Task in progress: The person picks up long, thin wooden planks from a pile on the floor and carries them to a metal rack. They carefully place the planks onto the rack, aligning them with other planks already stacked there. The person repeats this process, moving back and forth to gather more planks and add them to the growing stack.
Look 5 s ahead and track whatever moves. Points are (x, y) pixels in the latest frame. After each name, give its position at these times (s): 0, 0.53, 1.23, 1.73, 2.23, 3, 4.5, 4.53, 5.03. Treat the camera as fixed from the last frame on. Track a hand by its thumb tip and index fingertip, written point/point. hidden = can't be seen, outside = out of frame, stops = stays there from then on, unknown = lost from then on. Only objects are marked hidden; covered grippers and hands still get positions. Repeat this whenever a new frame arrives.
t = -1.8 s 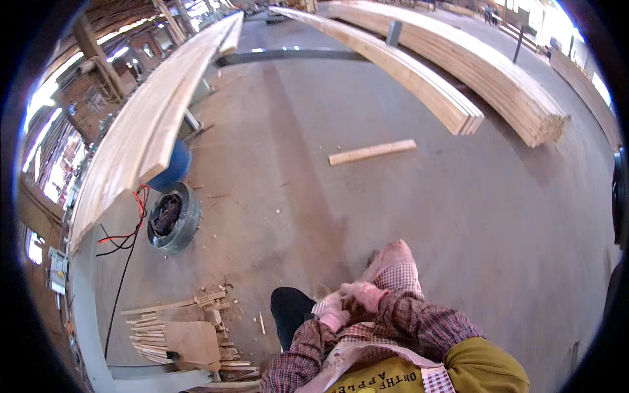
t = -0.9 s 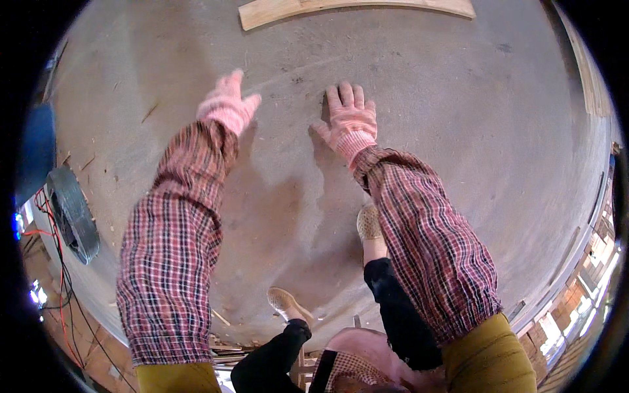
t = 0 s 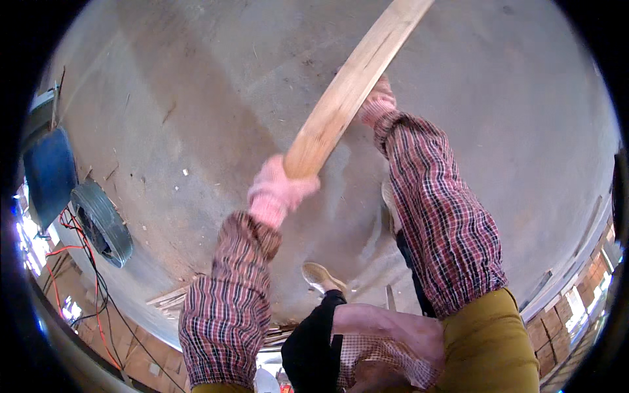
short wooden board: (360, 74) (372, 150) (387, 316) hidden hidden hidden hidden hidden hidden
left hand: (319, 182)/(297, 173) (382, 269)/(353, 263) (62, 333)/(77, 277) unknown
right hand: (335, 103)/(338, 93) (377, 203)/(355, 201) (455, 371)/(451, 322) unknown

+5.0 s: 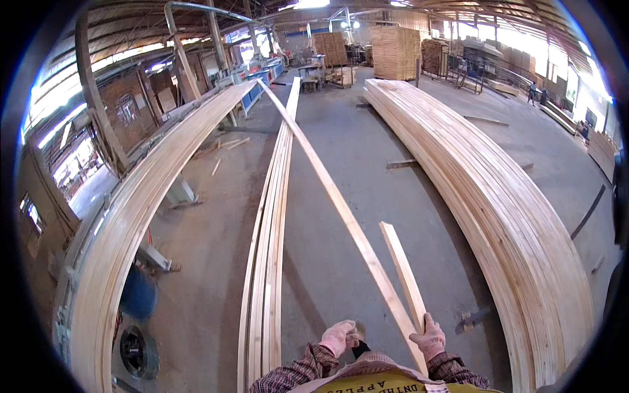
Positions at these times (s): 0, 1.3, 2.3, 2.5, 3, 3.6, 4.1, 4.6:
short wooden board: (407, 278) (317, 156) (332, 147) (346, 157) (380, 188) (418, 182) (441, 179) (444, 162)
long wooden plank: (319, 169) (297, 123) (300, 117) (308, 124) (337, 131) (383, 126) (411, 131) (417, 132)
left hand: (351, 323)/(352, 324) (306, 188)/(307, 193) (292, 120)/(300, 126) (301, 123)/(306, 130) (337, 124)/(340, 136) (385, 126)/(385, 136) (414, 127)/(413, 138) (418, 130)/(417, 138)
right hand: (411, 339)/(428, 317) (323, 175)/(332, 168) (342, 155)/(351, 156) (355, 165)/(368, 161) (391, 203)/(404, 197) (432, 194)/(437, 192) (455, 186)/(458, 187) (456, 163)/(461, 165)

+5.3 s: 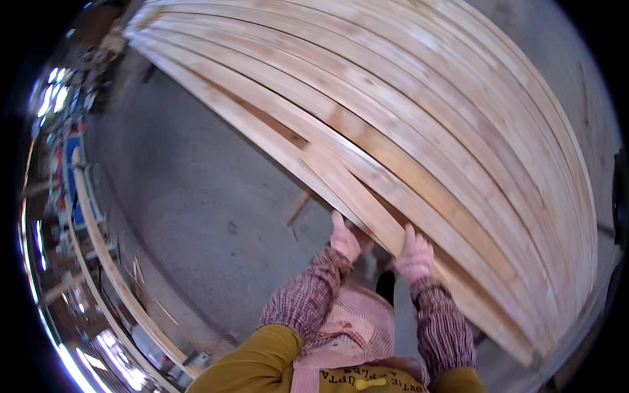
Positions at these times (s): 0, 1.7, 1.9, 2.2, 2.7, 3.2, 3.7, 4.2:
short wooden board: (369, 208) (419, 348) (431, 349) (452, 356) (485, 361) (498, 372) (505, 379) (517, 367)
long wooden plank: (329, 196) (394, 227) (404, 234) (439, 257) (452, 269) stops
left hand: (335, 212)/(362, 213) (392, 260)/(391, 258) (438, 278)/(426, 287) (474, 289)/(468, 293) (508, 314)/(501, 311) (515, 359)/(508, 356) (529, 362)/(526, 360) (533, 367)/(531, 363)
right hand: (398, 257)/(411, 227) (403, 360)/(399, 360) (416, 359)/(413, 359) (436, 371)/(431, 369) (483, 366)/(475, 364) (477, 391)/(478, 389) outside (494, 384)/(502, 380)

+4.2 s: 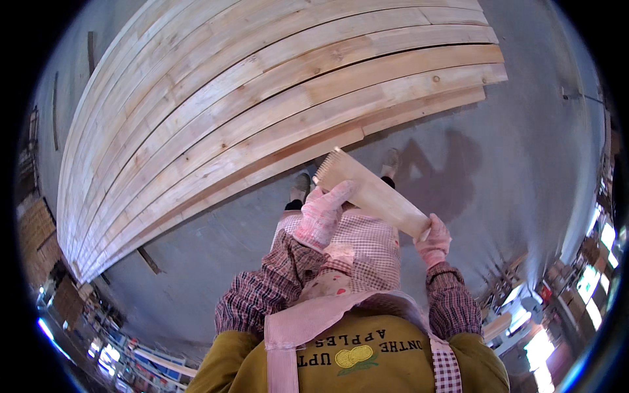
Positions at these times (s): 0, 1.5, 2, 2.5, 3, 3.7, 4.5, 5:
short wooden board: (374, 195) (361, 123) (355, 123) (356, 121) (357, 121) (361, 120) (363, 123) (383, 113)
left hand: (348, 182)/(350, 172) (301, 156)/(307, 156) (300, 155)/(305, 155) (303, 154)/(308, 153) (304, 154)/(310, 153) (305, 153)/(312, 152) (312, 154)/(318, 156) (307, 181)/(312, 186)
right hand: (418, 235)/(431, 215) (410, 113)/(411, 96) (387, 119)/(391, 125) (380, 123)/(379, 125) (379, 123)/(380, 124) (380, 121)/(381, 123) (377, 128)/(389, 138) (367, 144)/(368, 140)

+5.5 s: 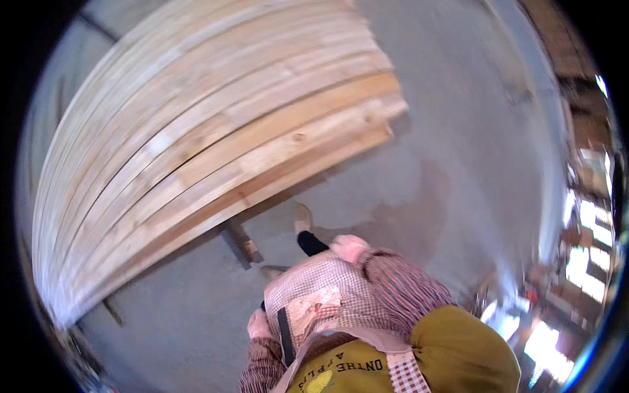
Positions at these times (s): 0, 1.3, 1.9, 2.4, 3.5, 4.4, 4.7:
left hand: (265, 313)/(265, 315) (402, 303)/(400, 298) (448, 296)/(442, 291) (490, 283)/(489, 281) (474, 336)/(472, 334) (456, 346)/(453, 342) (461, 351)/(457, 349)
right hand: (338, 254)/(335, 250) (354, 299)/(349, 290) (397, 289)/(393, 280) (438, 333)/(433, 331) (454, 359)/(447, 356) (468, 353)/(462, 347) (469, 353)/(464, 347)

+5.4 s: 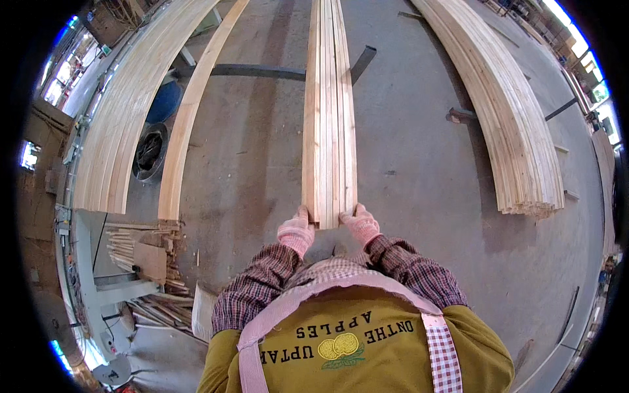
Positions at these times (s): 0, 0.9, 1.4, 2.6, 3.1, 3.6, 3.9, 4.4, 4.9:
long wooden plank: (311, 84) (311, 102) (314, 105) (309, 42) (308, 44) hidden hidden hidden hidden
long wooden plank: (200, 77) (200, 77) (200, 77) (200, 77) (214, 44) (289, 35) (287, 32) (287, 34) (301, 46)
bundle of long wooden planks: (333, 84) (332, 106) (332, 109) (327, 42) stops
left hand: (312, 224)/(299, 209) (316, 217)/(302, 212) (316, 222)/(307, 215) (330, 224)/(317, 218) (183, 180)/(165, 174) (297, 231)/(301, 218) (308, 226)/(313, 219) (298, 215)/(292, 217) (310, 228)/(297, 226)
right hand: (342, 214)/(356, 211) (348, 217)/(354, 214) (341, 216)/(350, 206) (324, 215)/(361, 197) (322, 215)/(359, 196) (319, 216)/(355, 194) stops

